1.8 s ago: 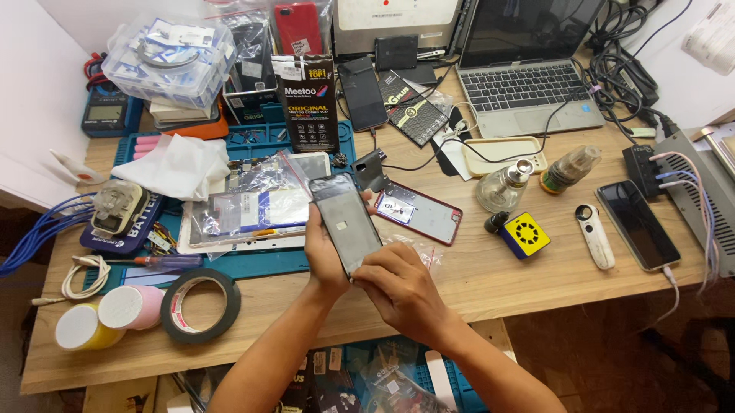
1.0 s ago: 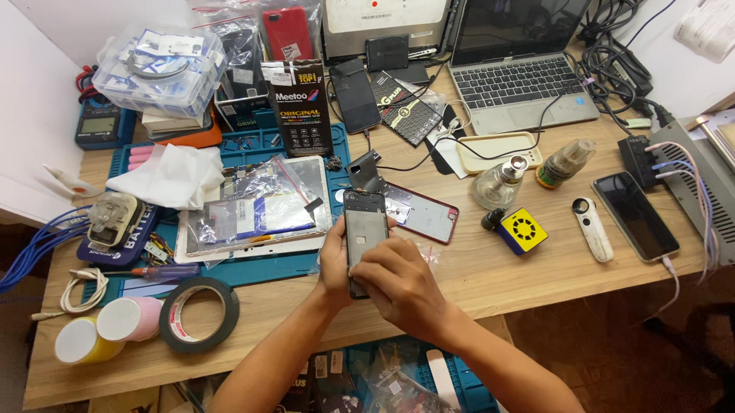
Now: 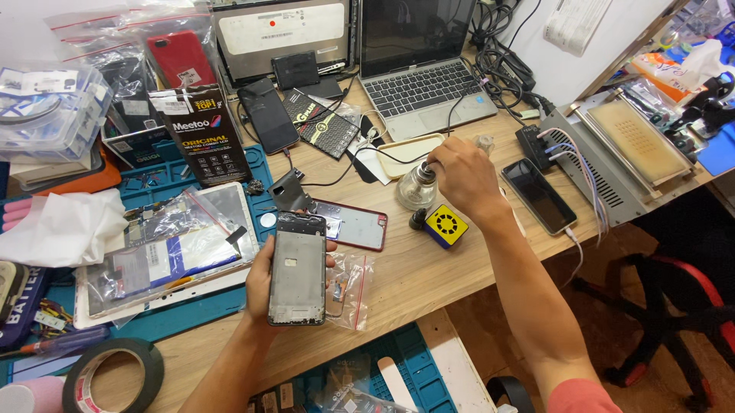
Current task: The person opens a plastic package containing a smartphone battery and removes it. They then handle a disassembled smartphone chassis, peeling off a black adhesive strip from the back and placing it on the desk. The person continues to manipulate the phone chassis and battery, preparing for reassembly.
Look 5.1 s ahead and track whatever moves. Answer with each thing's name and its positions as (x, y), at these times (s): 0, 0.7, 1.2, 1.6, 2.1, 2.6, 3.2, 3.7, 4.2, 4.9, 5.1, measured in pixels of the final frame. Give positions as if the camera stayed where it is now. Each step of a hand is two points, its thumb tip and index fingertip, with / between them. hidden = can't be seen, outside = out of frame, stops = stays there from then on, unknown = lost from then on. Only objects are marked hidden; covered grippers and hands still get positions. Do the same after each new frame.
disassembled smartphone chassis: (299, 268) (302, 271) (299, 286) (310, 282) (308, 277) (309, 279) (309, 281) (310, 282) (306, 280) stops
small crumpled white tissue: (400, 208) (307, 283) (316, 260) (323, 244) (330, 225) (348, 212) hidden hidden (415, 189) stops
left hand: (273, 239)/(327, 242) (279, 236)/(316, 236) (287, 238)/(312, 237) (296, 246)/(335, 249) (292, 247)/(339, 258) (294, 241)/(347, 261) (299, 251)/(348, 265) (300, 247)/(346, 266) (291, 241)/(350, 261) (286, 243)/(340, 250) (288, 244)/(341, 252)
right hand: (433, 169)/(431, 168) (298, 285)/(293, 283) (283, 265)/(282, 264) (301, 228)/(299, 228) (313, 226)/(312, 223) (326, 211)/(323, 211) (315, 230)/(312, 227) (320, 232)/(317, 229) (391, 189)/(388, 186) (436, 167)/(434, 170) (438, 167)/(435, 171)

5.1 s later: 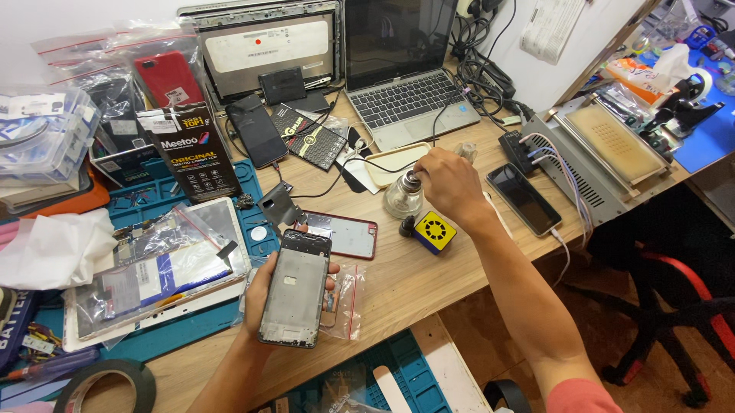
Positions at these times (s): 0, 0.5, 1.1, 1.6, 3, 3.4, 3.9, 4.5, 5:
disassembled smartphone chassis: (296, 288) (299, 288) (300, 293) (302, 296) (275, 269) (271, 273) (288, 281) (294, 285) (295, 284)
small crumpled white tissue: (399, 195) (400, 195) hidden hidden hidden hidden hidden (327, 238) (328, 237)
left hand: (277, 255)/(331, 261) (283, 255)/(340, 268) (291, 258)/(328, 265) (296, 264)/(324, 258) (242, 256)/(264, 229) (225, 253)/(285, 229) (249, 264)/(280, 231) (254, 255)/(300, 236) (259, 254)/(301, 243)
right hand: (422, 174)/(420, 179) (382, 197)/(378, 197) (306, 242)/(304, 240) (294, 248)/(290, 248) (281, 328)/(275, 332) (309, 308)/(306, 308) (310, 258)/(307, 258) (316, 232)/(314, 231) (319, 230)/(315, 230)

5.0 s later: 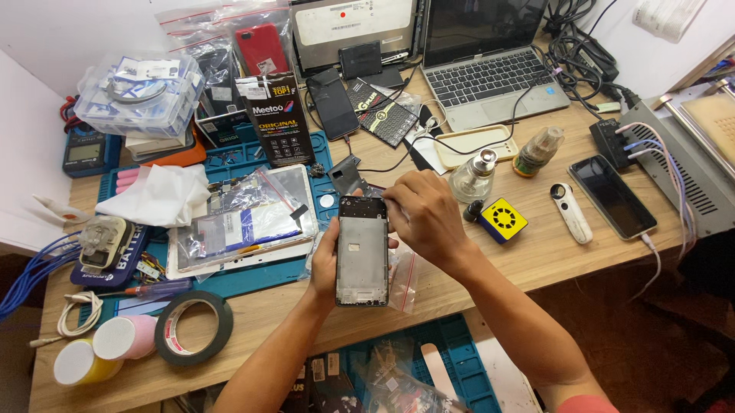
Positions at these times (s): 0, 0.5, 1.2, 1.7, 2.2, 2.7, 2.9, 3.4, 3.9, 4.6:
disassembled smartphone chassis: (363, 250) (363, 251) (353, 240) (342, 233) (343, 238) (345, 238) (344, 237) (344, 237) (353, 244) (330, 234)
small crumpled white tissue: (397, 210) (397, 210) (468, 182) (519, 161) hidden hidden hidden hidden hidden hidden
left hand: (334, 217)/(373, 212) (330, 214)/(380, 217) (319, 218)/(340, 192) (306, 212)/(346, 195) (312, 217)/(343, 199) (311, 214)/(346, 199) (314, 216)/(348, 201) (310, 212)/(353, 201) (327, 220)/(348, 194) (295, 219)/(304, 189)
right hand: (389, 202)/(387, 202) (388, 202)/(386, 200) (379, 251)/(379, 250) (495, 161)/(492, 158) (496, 160)/(495, 157) (490, 159)/(489, 160) (495, 157)/(495, 157) (490, 161)/(491, 161) (378, 204)/(375, 204) (372, 271)/(371, 271)

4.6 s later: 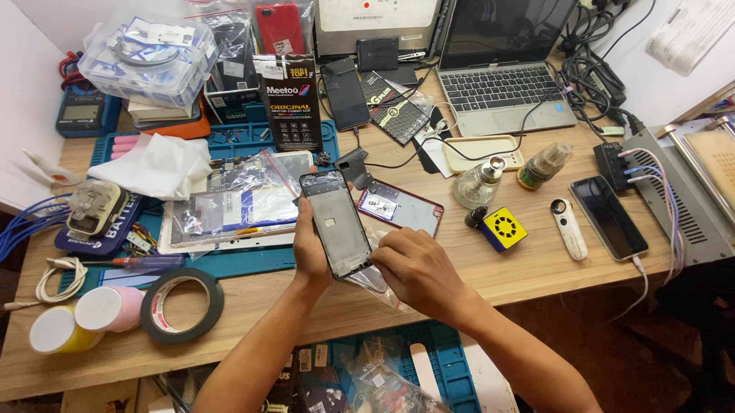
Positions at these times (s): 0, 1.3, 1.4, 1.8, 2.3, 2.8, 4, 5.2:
disassembled smartphone chassis: (336, 224) (359, 247) (359, 247) (343, 228) (335, 221) (339, 223) (370, 214) (392, 248)
small crumpled white tissue: hidden hidden hidden (420, 186) (471, 259) (489, 251) stops
left hand: (303, 205)/(314, 175) (329, 218)/(347, 192) (331, 217)/(347, 192) (311, 207)/(328, 180) (297, 199)/(332, 180) (313, 206)/(351, 194) (367, 222)/(353, 201) (392, 257)/(389, 211)
right hand: (376, 265)/(375, 265) (339, 195)/(338, 197) (340, 193)/(340, 192) (393, 178)/(391, 175) (447, 256)/(451, 259) (392, 285)/(398, 261) (396, 258)/(393, 235) (503, 206)/(445, 247)

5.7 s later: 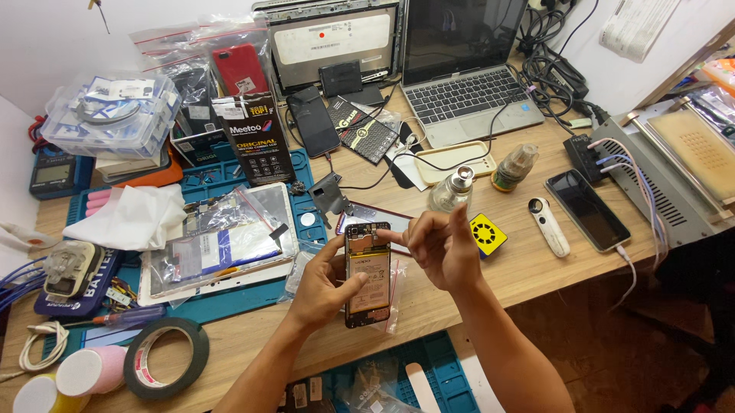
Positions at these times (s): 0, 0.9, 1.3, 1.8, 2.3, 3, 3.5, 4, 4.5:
disassembled smartphone chassis: (367, 274) (363, 264) (358, 262) (362, 263) (360, 260) (292, 227) (301, 230) (314, 236) (340, 250)
left hand: (367, 283)/(363, 237) (365, 271)/(352, 230) (364, 270)/(347, 228) (365, 270)/(349, 228) (360, 267)/(345, 228) (287, 233)/(263, 210) (298, 235)/(274, 209) (306, 240)/(290, 212) (336, 261)/(325, 218)
right hand: (469, 207)/(416, 253) (377, 232)/(375, 226) (358, 232)/(361, 233) (363, 229)/(372, 216) (361, 228)/(373, 206) (393, 235)/(387, 215) (401, 238)/(385, 214) (367, 250)/(379, 267) (361, 270)/(357, 249)

